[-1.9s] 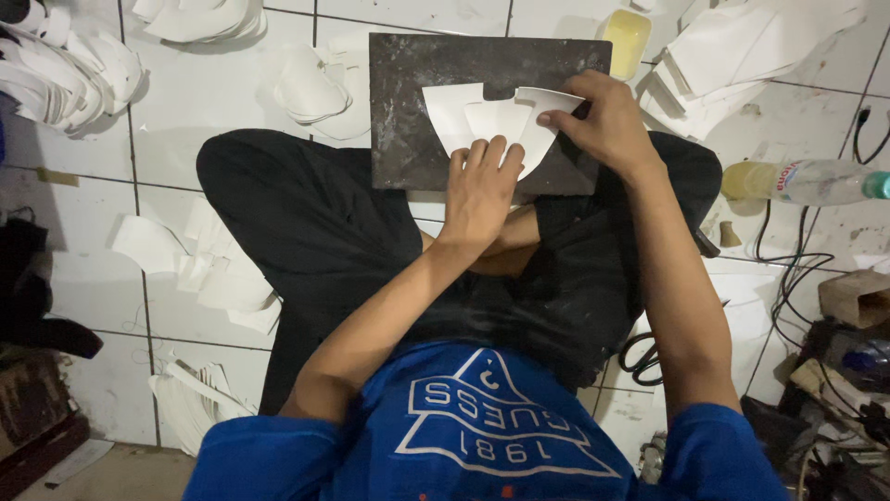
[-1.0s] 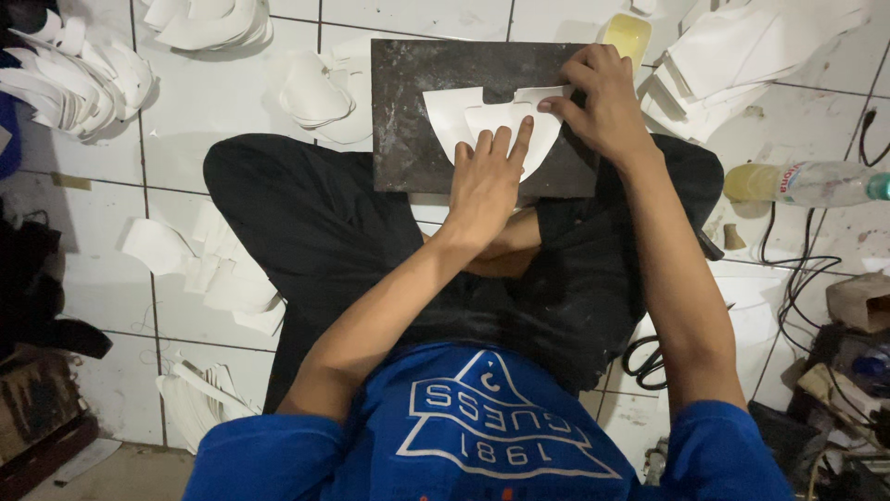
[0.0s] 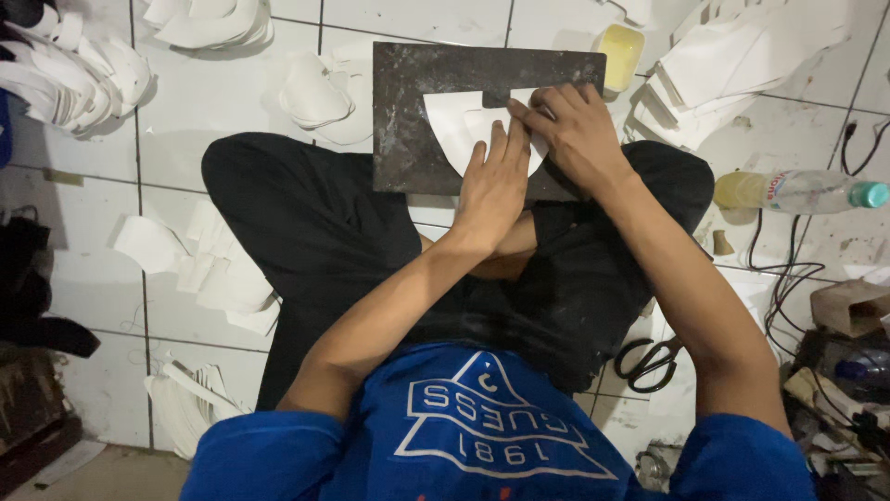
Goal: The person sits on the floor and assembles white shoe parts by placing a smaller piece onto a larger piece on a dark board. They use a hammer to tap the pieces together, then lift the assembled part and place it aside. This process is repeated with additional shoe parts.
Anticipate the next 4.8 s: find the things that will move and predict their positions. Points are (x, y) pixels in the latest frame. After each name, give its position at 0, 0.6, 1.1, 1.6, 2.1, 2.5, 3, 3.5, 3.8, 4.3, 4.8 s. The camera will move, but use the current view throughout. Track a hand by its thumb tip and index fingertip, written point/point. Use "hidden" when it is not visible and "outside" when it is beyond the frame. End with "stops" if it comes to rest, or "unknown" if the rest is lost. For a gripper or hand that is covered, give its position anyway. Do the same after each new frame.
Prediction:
white layered shoe upper: (487, 131) (487, 138) (490, 158) (483, 127) (483, 129) (485, 123) (493, 131) stops
left hand: (519, 166)/(523, 131) (510, 242)/(523, 238) (468, 160)/(463, 107) (491, 171)/(512, 142) (495, 177)/(508, 146) (494, 176)/(507, 145) (478, 132)/(489, 117) (477, 136)/(499, 111) (470, 135)/(495, 107) (462, 140)/(496, 112) (491, 155)/(511, 135)
right hand: (535, 115)/(509, 101) (512, 129)/(539, 98) (574, 138)/(605, 122) (516, 131)/(530, 127) (521, 123)/(525, 128) (519, 108)/(516, 122) (522, 120)/(527, 124) (516, 127)/(529, 122) (533, 123)/(540, 117) (526, 141)/(542, 142) (531, 160)/(555, 146)

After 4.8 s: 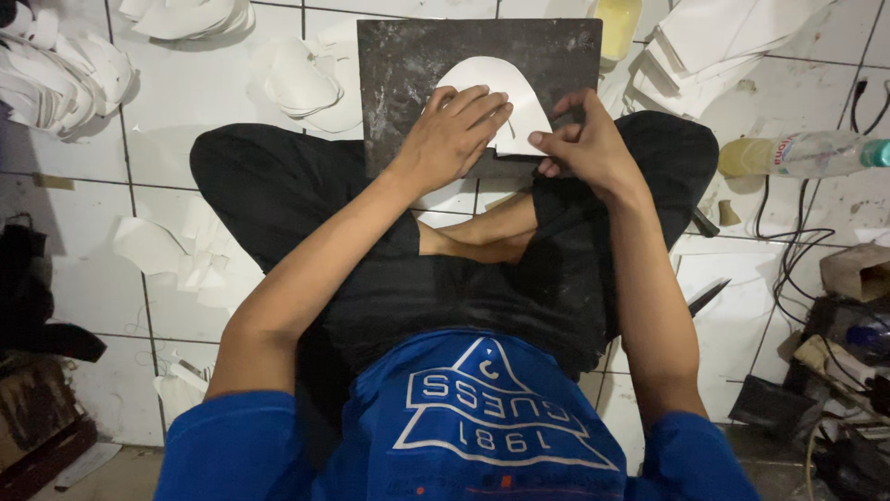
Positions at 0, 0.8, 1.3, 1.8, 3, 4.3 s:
hammer with white handle: (705, 224) (705, 224) (705, 224) (705, 224) (705, 224) (599, 202)
left hand: (490, 132)/(510, 109) (502, 134)/(514, 130) (503, 141)/(517, 128) (500, 134)/(515, 130) (449, 122)/(443, 84) (501, 162)/(494, 109)
right hand: (532, 135)/(556, 118) (531, 145)/(538, 141) (522, 156)/(524, 143) (521, 158)/(524, 149) (548, 160)/(569, 117) (608, 217)/(597, 208)

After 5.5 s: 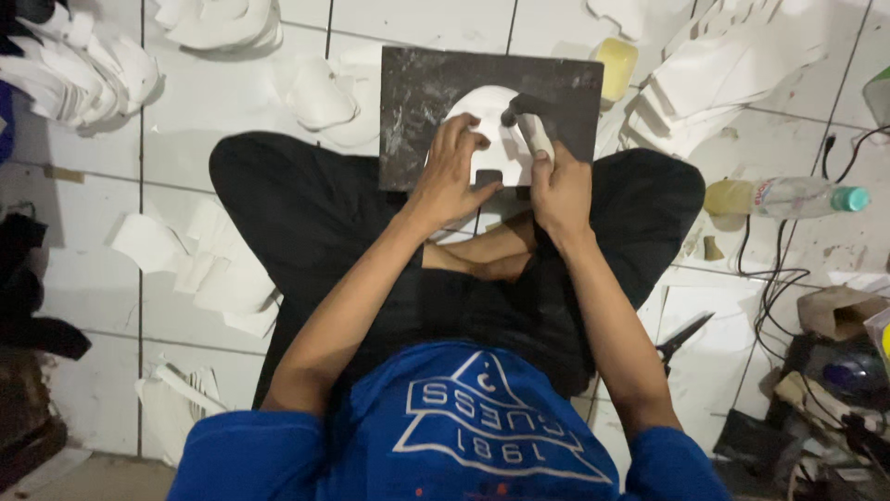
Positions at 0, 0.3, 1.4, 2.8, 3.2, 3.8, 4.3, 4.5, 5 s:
white layered shoe upper: (489, 134) (487, 139) (496, 134) outside outside stops
hammer with white handle: (535, 139) (531, 131) (512, 198) (579, 329) stops
white U-shaped shoe piece: hidden hidden hidden outside outside outside (576, 20) (558, 120) (693, 200)
small white shoe piece: (620, 15) (620, 15) (620, 15) (620, 15) (620, 15) (610, 4) (530, 47) (520, 113) (508, 141)
left hand: (498, 186)/(487, 148) (463, 154)/(469, 135) (438, 135)/(457, 121) outside (357, 55)/(356, 49) (313, 97)/(318, 83) (532, 83)/(490, 57) (533, 109)/(513, 128) (502, 145)/(514, 120)
right hand: (544, 158)/(547, 163) (534, 149)/(538, 158) (517, 212)/(518, 205) (569, 347)/(593, 347) (655, 15)/outside outside (556, 32)/(579, 39) (552, 139)/(573, 136) (688, 219)/(690, 215)

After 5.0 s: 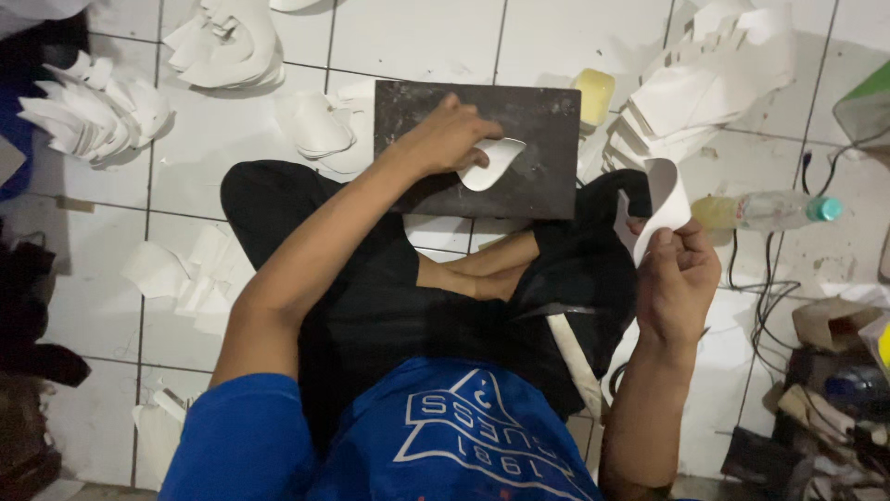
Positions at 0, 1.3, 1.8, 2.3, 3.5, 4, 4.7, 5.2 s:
white U-shaped shoe piece: (662, 209) (509, 225) (491, 175) (487, 172) (479, 185) stops
left hand: (486, 165)/(496, 142) (484, 231)/(481, 214) (470, 179)/(460, 172) (466, 183)/(458, 178) (469, 197)/(462, 194) (473, 189)/(464, 184) (472, 178)/(454, 173) (472, 179)/(450, 180)
right hand: (660, 228)/(662, 224) (522, 240)/(533, 219) (500, 188)/(510, 177) (498, 186)/(504, 177) (496, 193)/(505, 187) (493, 193)/(503, 181) (495, 184)/(512, 174) (492, 188)/(511, 180)

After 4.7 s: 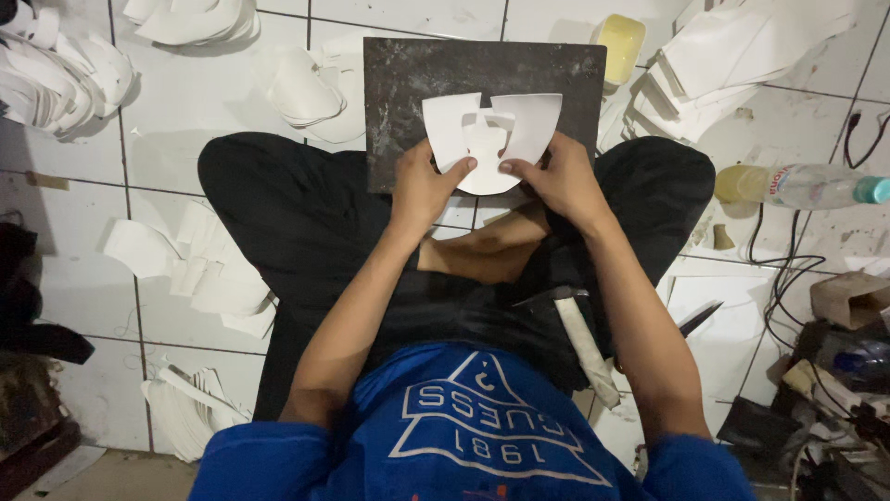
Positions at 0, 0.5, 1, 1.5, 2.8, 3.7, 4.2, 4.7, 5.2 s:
white U-shaped shoe piece: (489, 153) (489, 163) (489, 157) (491, 156) (490, 154) (490, 154) (481, 152) (479, 152) (469, 161)
left hand: (476, 158)/(456, 150) (476, 161)/(451, 160) (473, 156)/(449, 149) (476, 159)/(452, 160) (478, 162)/(451, 151) (476, 162)/(452, 142) (475, 171)/(442, 137) (513, 233)/(496, 182) (522, 237)/(498, 184)
right hand: (502, 165)/(522, 152) (498, 170)/(521, 159) (498, 163)/(520, 156) (502, 163)/(526, 159) (500, 162)/(521, 154) (497, 166)/(524, 155) (497, 166)/(522, 154) (500, 161)/(522, 157) (516, 187)/(510, 169)

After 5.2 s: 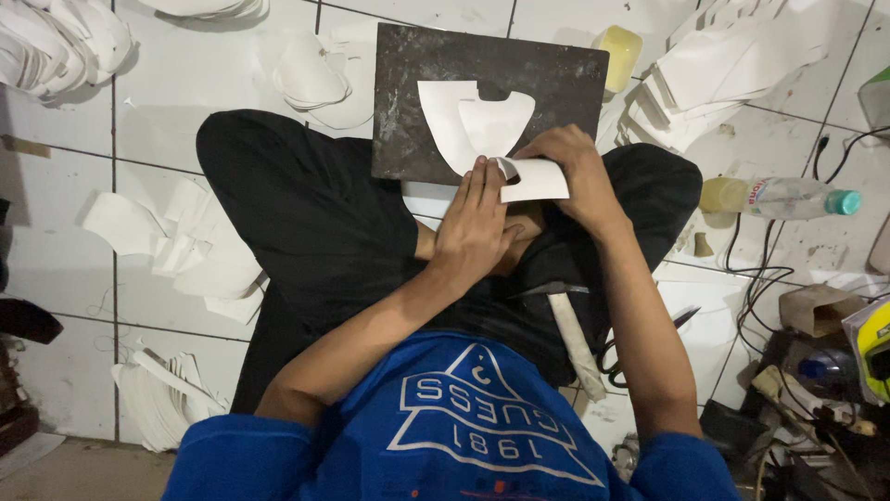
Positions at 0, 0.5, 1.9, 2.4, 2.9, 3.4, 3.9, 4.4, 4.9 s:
white U-shaped shoe piece: (476, 150) (470, 153) (479, 146) (483, 140) (481, 140) (480, 136) (466, 129) (446, 141) (490, 120)
small white shoe piece: (495, 121) (495, 121) (495, 121) (495, 121) (495, 121) (495, 121) (484, 115) (461, 150) (482, 140)
left hand: (521, 228)/(501, 175) (513, 210)/(502, 170) (517, 197)/(503, 150) (502, 168)/(512, 142) (512, 155)/(518, 125) (511, 154)/(521, 134) (517, 174)/(526, 146) (472, 154)/(455, 154) (470, 139)/(473, 91)
right hand: (521, 177)/(516, 159) (529, 168)/(525, 145) (530, 136)/(541, 133) (535, 121)/(559, 108) (530, 100)/(548, 94) (527, 97)/(531, 77) (506, 115)/(520, 81) (488, 190)/(493, 184) (511, 143)/(527, 120)

